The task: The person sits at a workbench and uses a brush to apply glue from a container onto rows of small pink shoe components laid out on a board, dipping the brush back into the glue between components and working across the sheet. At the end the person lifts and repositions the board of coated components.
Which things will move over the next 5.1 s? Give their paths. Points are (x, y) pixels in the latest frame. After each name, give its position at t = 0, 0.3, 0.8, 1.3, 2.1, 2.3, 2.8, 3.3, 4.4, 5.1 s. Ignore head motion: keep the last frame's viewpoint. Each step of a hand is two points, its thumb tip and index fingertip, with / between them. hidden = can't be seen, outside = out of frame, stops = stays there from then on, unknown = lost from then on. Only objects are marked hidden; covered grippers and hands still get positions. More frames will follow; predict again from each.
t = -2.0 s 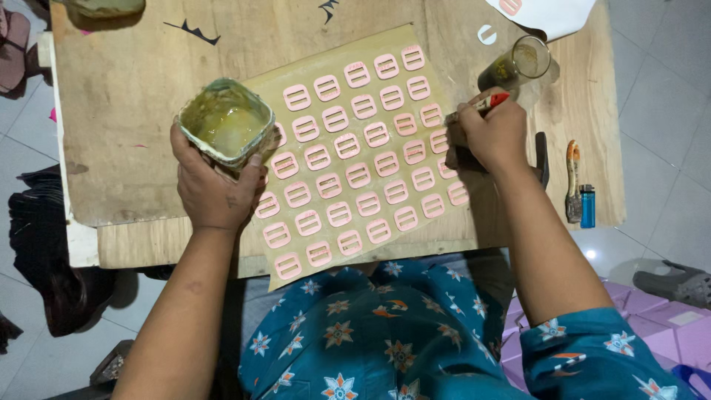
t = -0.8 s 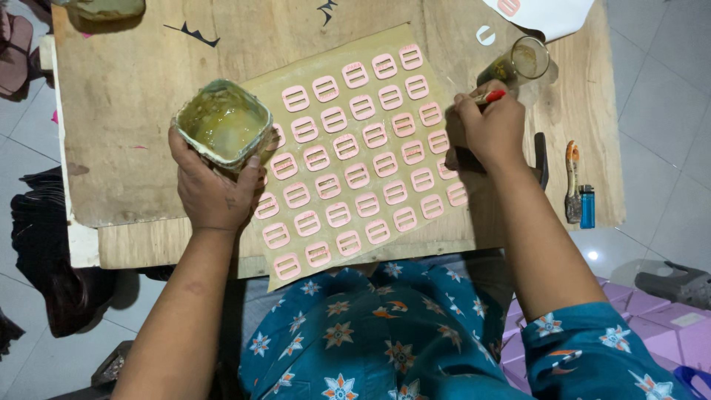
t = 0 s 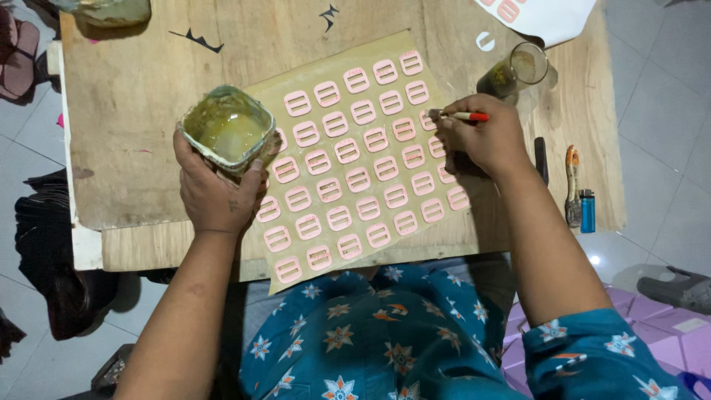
glue brush with red-tipped handle: (458, 114) (461, 108) (460, 118) (468, 123) (472, 114) (453, 126) (474, 107) (446, 122) (474, 101) (473, 116)
right hand: (446, 120)/(449, 114) (445, 111)/(450, 102) (443, 125)/(447, 124) (455, 130)/(455, 127) (462, 119)/(460, 113) (445, 128)/(441, 122) (465, 112)/(463, 105) (438, 127)/(432, 122) (463, 96)/(476, 102) (459, 107)/(468, 118)

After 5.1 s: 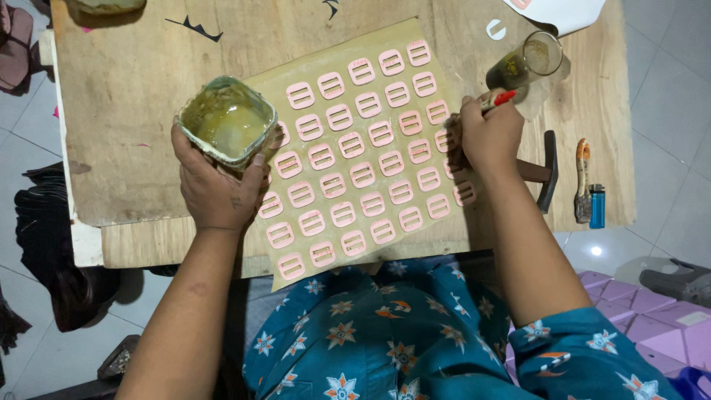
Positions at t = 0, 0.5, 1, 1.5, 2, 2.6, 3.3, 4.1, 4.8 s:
glue brush with red-tipped handle: (481, 109) (467, 116) (463, 118) (461, 114) (446, 104) (267, 121) (441, 90) (459, 36) (462, 70)
left hand: (260, 160)/(175, 124) (261, 159)/(174, 124) (259, 160)/(175, 123) (260, 158)/(174, 118) (271, 156)/(174, 117) (271, 154)/(186, 112) (264, 157)/(173, 118) stops
right hand: (467, 99)/(476, 111) (455, 113)/(464, 115) (448, 120)/(448, 114) (453, 119)/(450, 110) (436, 111)/(431, 96) (259, 139)/(258, 121) (432, 89)/(434, 82) (440, 38)/(461, 35) (441, 78)/(440, 70)

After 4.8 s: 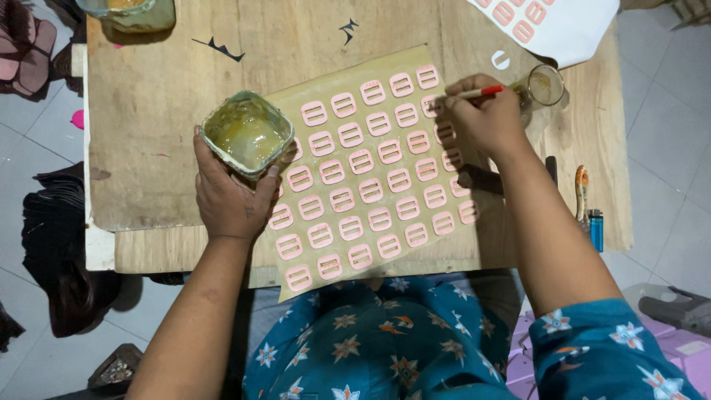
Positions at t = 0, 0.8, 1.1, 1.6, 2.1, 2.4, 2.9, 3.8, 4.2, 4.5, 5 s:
glue brush with red-tipped handle: (468, 96) (461, 113) (450, 100) (456, 86) (462, 96) (477, 88) (450, 84) (463, 116) (469, 86) (467, 94) (479, 91)
right hand: (448, 102)/(447, 95) (449, 118)/(445, 112) (437, 103)/(438, 101) (439, 85)/(447, 92) (448, 104)/(458, 105) (454, 89)/(463, 101) (433, 91)/(430, 86) (452, 121)/(444, 115) (443, 88)/(446, 81) (443, 95)/(445, 89) (453, 92)/(452, 98)

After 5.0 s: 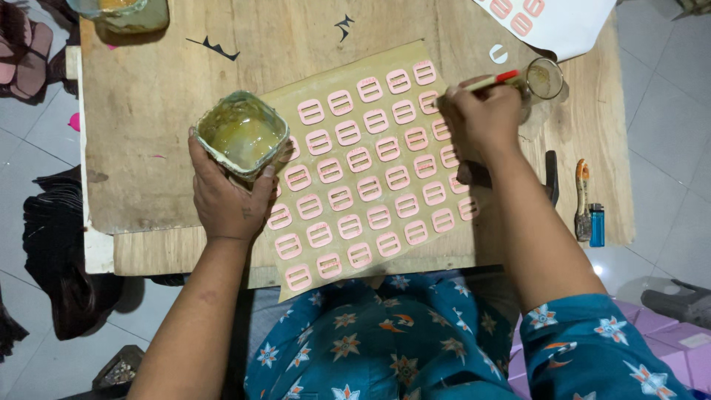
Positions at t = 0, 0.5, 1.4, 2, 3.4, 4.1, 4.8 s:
square plastic glue container: (241, 134) (242, 135) (260, 135) (214, 132) stops
glue brush with red-tipped handle: (478, 87) (451, 94) (330, 111) (430, 114) (430, 73) (438, 98) (414, 99)
left hand: (269, 171)/(188, 131) (271, 171)/(187, 129) (289, 174)/(204, 125) (211, 180)/(157, 133) (214, 167)/(175, 142) stops
right hand: (451, 87)/(450, 94) (438, 88)/(447, 85) (308, 124)/(307, 114) (413, 115)/(412, 101) (409, 82)/(416, 73) (419, 100)/(422, 95) (401, 106)/(398, 102)

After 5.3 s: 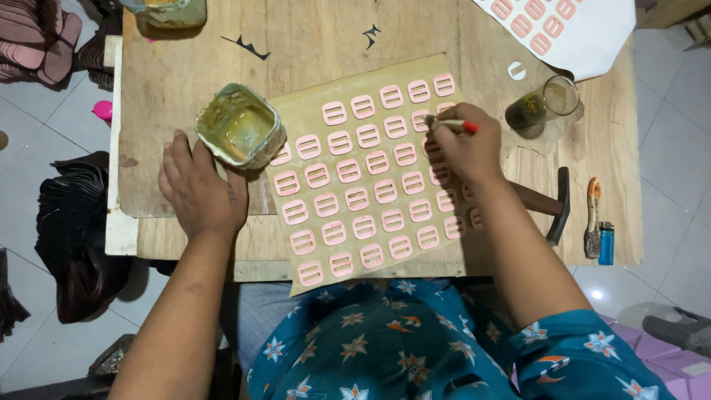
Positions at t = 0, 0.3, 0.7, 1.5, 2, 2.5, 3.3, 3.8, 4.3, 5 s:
glue brush with red-tipped handle: (451, 123) (461, 109) (457, 115) (467, 103) (463, 113) (442, 125) (442, 115) (459, 98) (463, 101) (247, 117)
left hand: (235, 162)/(201, 137) (236, 162)/(201, 136) (236, 161)/(201, 136) (236, 161)/(201, 136) (236, 162)/(202, 140) (236, 161)/(202, 139) (236, 164)/(202, 140) (236, 161)/(202, 138) (237, 163)/(202, 138) (265, 175)/(207, 134)
right hand: (438, 124)/(439, 117) (436, 108)/(445, 105) (438, 122)/(445, 119) (443, 108)/(450, 105) (449, 119)/(446, 114) (431, 129)/(431, 122) (433, 115)/(436, 108) (447, 104)/(442, 91) (448, 105)/(446, 95) (241, 126)/(235, 108)

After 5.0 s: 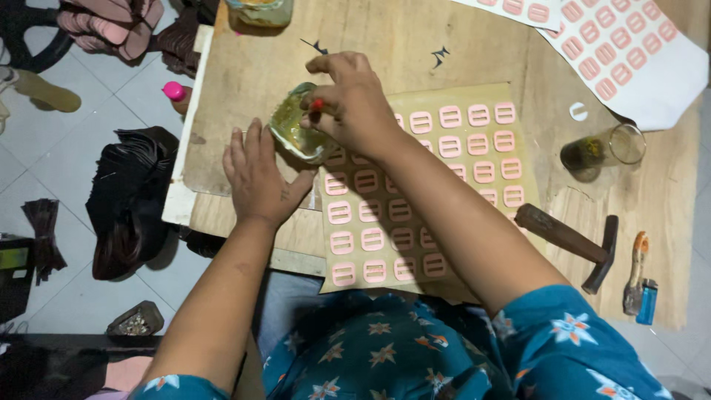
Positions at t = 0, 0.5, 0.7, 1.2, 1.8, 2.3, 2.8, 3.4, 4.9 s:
glue brush with red-tipped handle: (312, 113) (460, 116) (489, 136) (474, 127) (485, 102) (452, 123) (470, 146) (458, 152) (483, 135)
right hand: (305, 121)/(303, 103) (454, 102)/(450, 107) (473, 138)/(473, 132) (455, 128)/(457, 125) (460, 109)/(471, 113) (431, 125)/(436, 123) (452, 144)/(452, 136) (446, 153)/(443, 146) (466, 141)/(468, 132)

